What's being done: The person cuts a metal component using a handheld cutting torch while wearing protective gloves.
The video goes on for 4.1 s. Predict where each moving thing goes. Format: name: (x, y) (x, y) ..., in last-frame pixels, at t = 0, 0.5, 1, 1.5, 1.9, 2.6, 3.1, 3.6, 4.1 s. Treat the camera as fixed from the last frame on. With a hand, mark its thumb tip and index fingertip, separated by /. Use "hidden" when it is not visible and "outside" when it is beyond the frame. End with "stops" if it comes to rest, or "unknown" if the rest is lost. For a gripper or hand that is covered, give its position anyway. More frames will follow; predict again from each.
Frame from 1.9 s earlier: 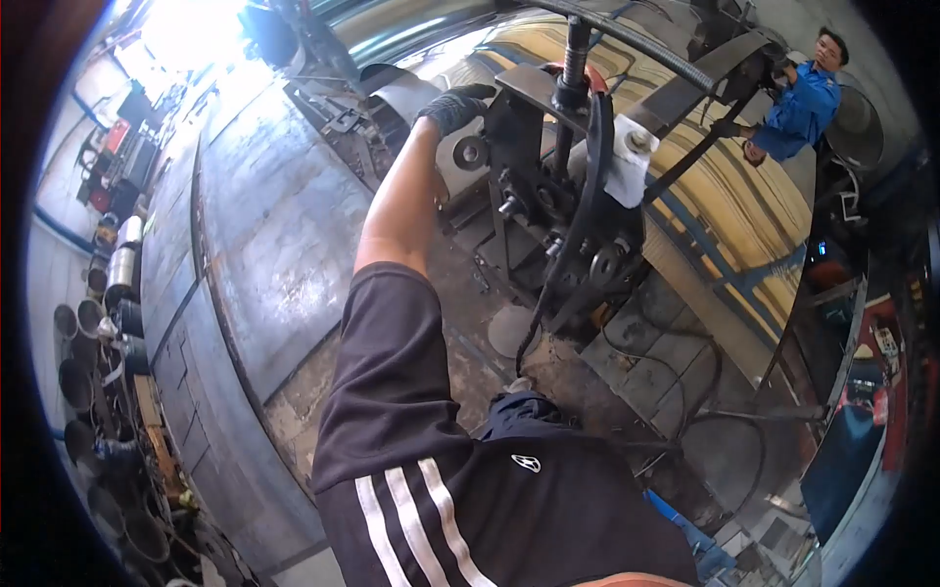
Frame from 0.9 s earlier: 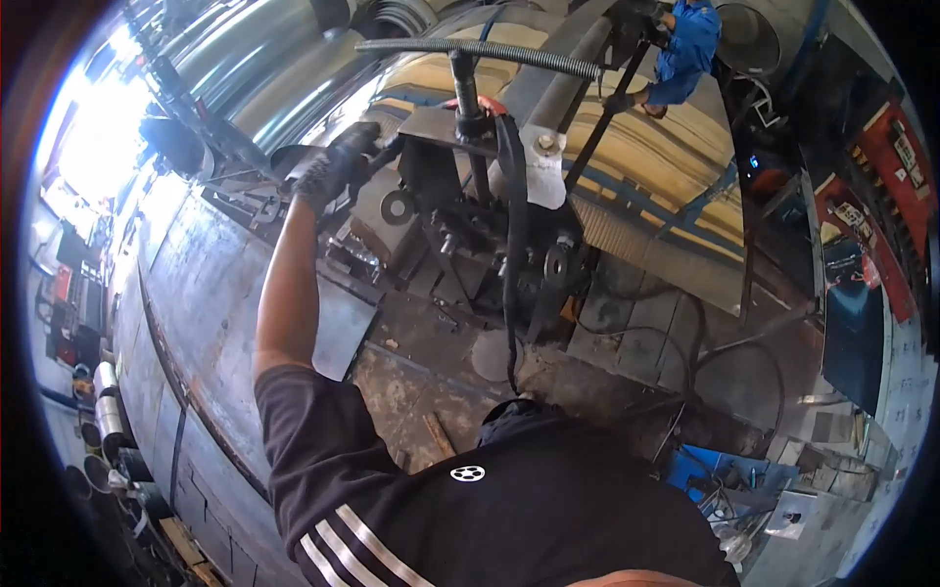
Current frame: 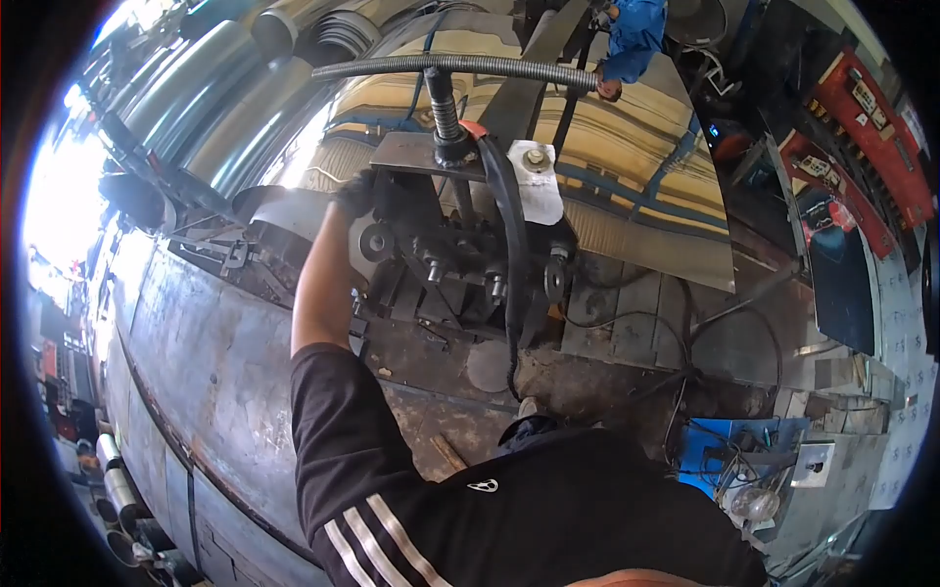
cutting torch with black and red hose: (305, 164) (294, 142) (378, 297) (426, 253) (379, 208) (365, 145) (485, 163) (711, 237) (711, 237)
left hand: (370, 193)/(373, 181) (320, 149)/(318, 127) (373, 232)/(391, 237) (447, 251)/(441, 238) (399, 224)/(380, 200) (442, 181)/(367, 132) (396, 161)/(342, 109) unknown

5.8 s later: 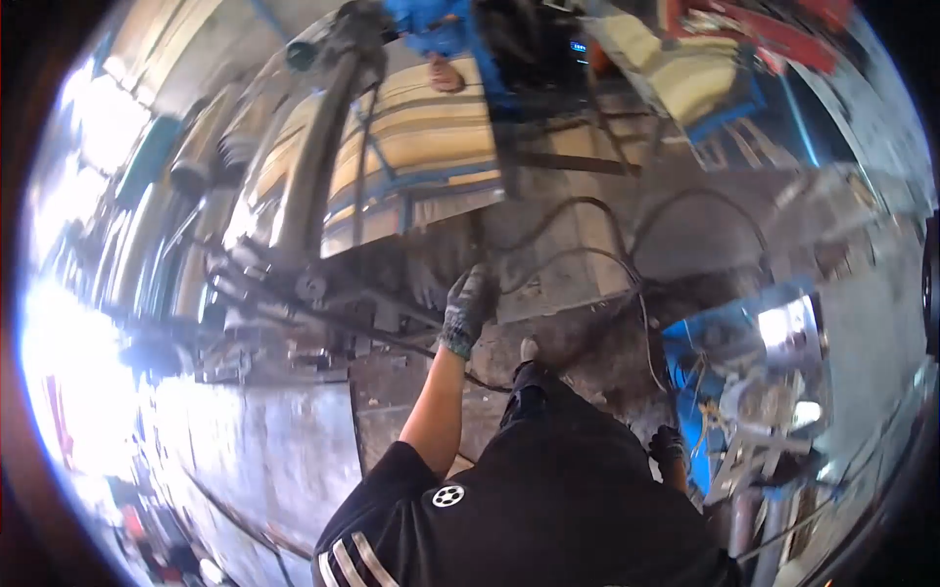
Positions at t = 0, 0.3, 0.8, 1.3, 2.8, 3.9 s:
large mirror-finish metal sheet: (411, 161) (411, 161) (411, 161) (411, 161) (453, 154) (477, 138)
left hand: (477, 269)/(486, 268) (384, 237)/(378, 224) (288, 247)/(264, 233) (306, 253)/(284, 246) (239, 251)/(223, 242) (199, 249)/(185, 243)
right hand: (653, 429)/(651, 433) (658, 371)/(656, 373) (567, 263)/(557, 264) (586, 232)/(576, 236) (585, 187)/(582, 187) (583, 195)/(595, 165)

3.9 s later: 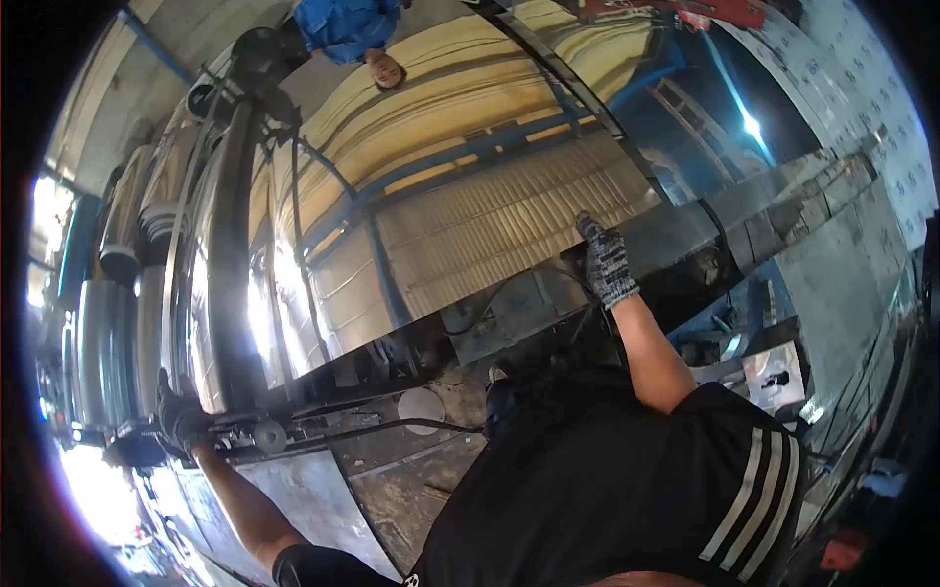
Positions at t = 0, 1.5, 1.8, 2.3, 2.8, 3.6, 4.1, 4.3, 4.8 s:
large mirror-finish metal sheet: (441, 191) (481, 204) (492, 190) (470, 190) (427, 207) (437, 298) (457, 226) (445, 222) (436, 203)
left hand: (178, 378)/(159, 372) (201, 390)/(182, 385) (205, 379)/(186, 375) (189, 393)/(171, 387) (191, 395)/(170, 389) (200, 399)/(180, 395) (196, 394)/(180, 391) (189, 398)/(174, 395) (188, 396)/(175, 393)
right hand: (570, 249)/(577, 217) (648, 223)/(645, 224) (642, 207)/(638, 212) (609, 251)/(600, 254) (606, 261)/(592, 265) (524, 353)/(514, 314) (493, 324)/(478, 290) (485, 338)/(469, 300) (502, 342)/(489, 300)

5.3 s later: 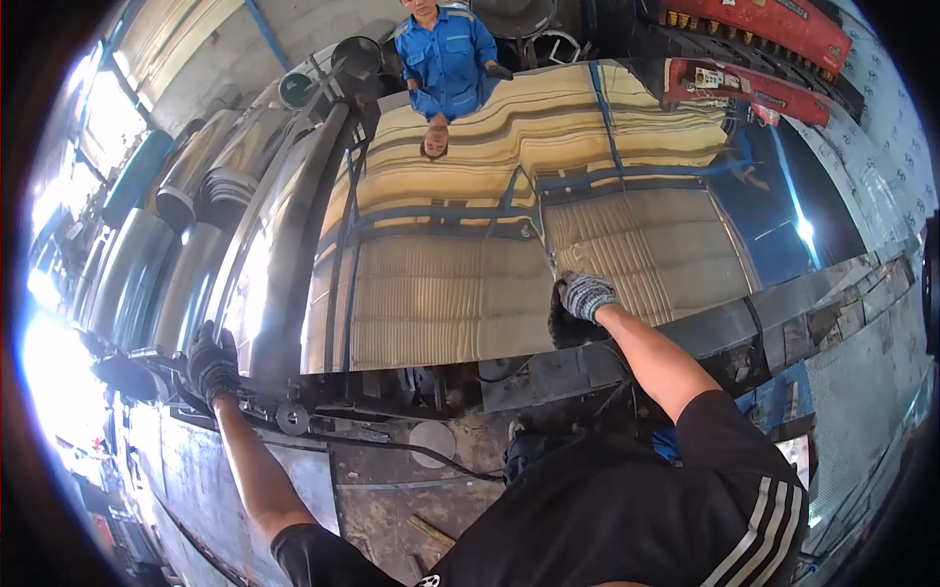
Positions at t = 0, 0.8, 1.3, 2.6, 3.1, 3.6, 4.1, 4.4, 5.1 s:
large mirror-finish metal sheet: (536, 217) (533, 213) (529, 214) (560, 220) (550, 202) (564, 201) (550, 212) (550, 203) (558, 196)
left hand: (220, 332)/(205, 325) (211, 322)/(199, 319) (216, 324)/(202, 318) (224, 324)/(210, 321) (208, 313)/(197, 310) (211, 309)/(198, 309) (209, 320)/(199, 316) (208, 317)/(195, 314) (213, 324)/(198, 318)
right hand: (563, 284)/(569, 285) (608, 359)/(603, 344) (620, 326)/(608, 331) (644, 315)/(637, 314) (614, 333)/(624, 314) (638, 303)/(630, 305) (593, 360)/(583, 350) (664, 279)/(653, 267) (628, 331)/(632, 296)

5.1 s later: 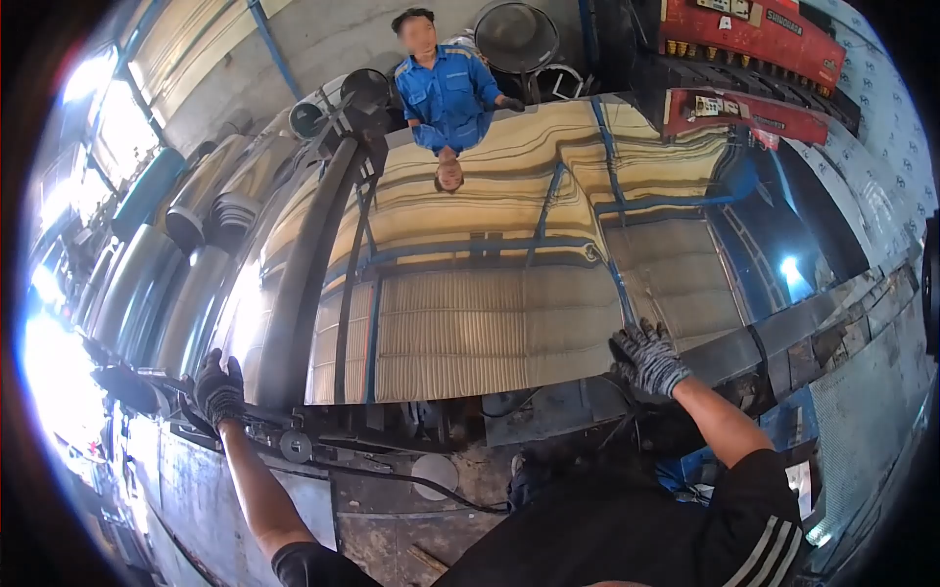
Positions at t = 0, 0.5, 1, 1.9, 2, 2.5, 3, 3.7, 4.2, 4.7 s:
large mirror-finish metal sheet: (551, 242) (538, 251) (538, 251) (515, 244) (517, 243) (544, 237) (536, 253) (503, 271) (514, 273) (543, 283)
left hand: (227, 359)/(211, 353) (231, 345)/(216, 340) (223, 348)/(210, 341) (220, 351)/(207, 345) (220, 351)/(207, 345) (232, 344)/(220, 338) (234, 332)/(220, 326) (222, 349)/(206, 343) (243, 349)/(226, 343) (256, 356)/(238, 348)
right hand: (621, 366)/(623, 332) (844, 124)/(844, 103) (800, 197)/(798, 170) (639, 357)/(649, 321) (640, 357)/(652, 320) (650, 359)/(668, 321) (635, 344)/(650, 314) (516, 310)/(525, 283) (700, 196)/(705, 181) (653, 384)/(645, 372)

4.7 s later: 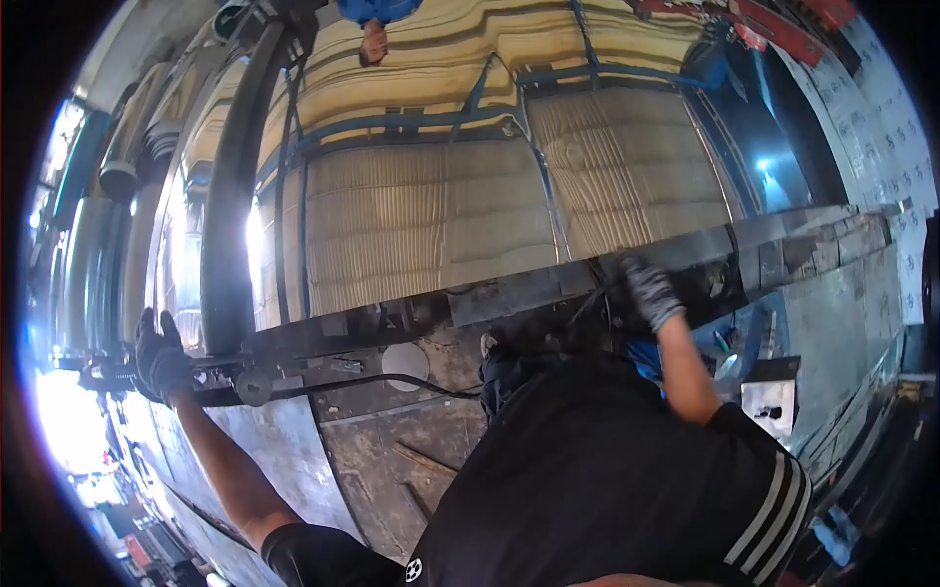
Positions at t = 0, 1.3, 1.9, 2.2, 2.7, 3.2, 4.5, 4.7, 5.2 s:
large mirror-finish metal sheet: (485, 147) (499, 132) (500, 127) (505, 122) (486, 125) (458, 93) (547, 114) (542, 111) (526, 116)
left hand: (161, 316)/(146, 313) (144, 295)/(131, 299) (138, 296)/(128, 300) (139, 304)/(127, 303) (137, 321)/(128, 316) (135, 273)/(127, 272) (150, 294)/(138, 298) (154, 292)/(143, 297) (161, 300)/(149, 304)
right hand: (631, 277)/(621, 260) (594, 234)/(580, 235) (560, 255)/(555, 235) (571, 246)/(576, 231) (612, 248)/(618, 228) (562, 217)/(555, 206) (625, 189)/(615, 189) (610, 198)/(601, 195) (583, 222)/(579, 222)

